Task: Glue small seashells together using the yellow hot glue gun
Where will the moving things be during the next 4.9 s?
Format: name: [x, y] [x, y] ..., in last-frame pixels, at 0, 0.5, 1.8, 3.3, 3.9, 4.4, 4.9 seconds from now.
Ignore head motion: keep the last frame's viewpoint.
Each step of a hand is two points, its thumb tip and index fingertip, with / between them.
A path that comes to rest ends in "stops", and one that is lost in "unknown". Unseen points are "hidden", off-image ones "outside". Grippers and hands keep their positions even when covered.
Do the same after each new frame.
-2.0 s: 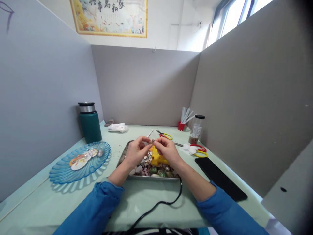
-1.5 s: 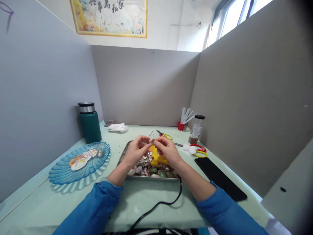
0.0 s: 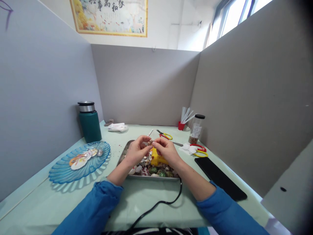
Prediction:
left hand: [153, 145]/[151, 141] [152, 146]/[152, 141] [153, 146]/[150, 142] [152, 143]/[152, 141] [150, 140]/[148, 139] [152, 136]/[150, 136] [151, 139]/[151, 138]
right hand: [153, 142]/[153, 145] [154, 142]/[154, 145] [155, 142]/[155, 145] [154, 143]/[154, 141] [149, 141]/[149, 139] [152, 140]/[151, 136] [152, 141]/[150, 140]

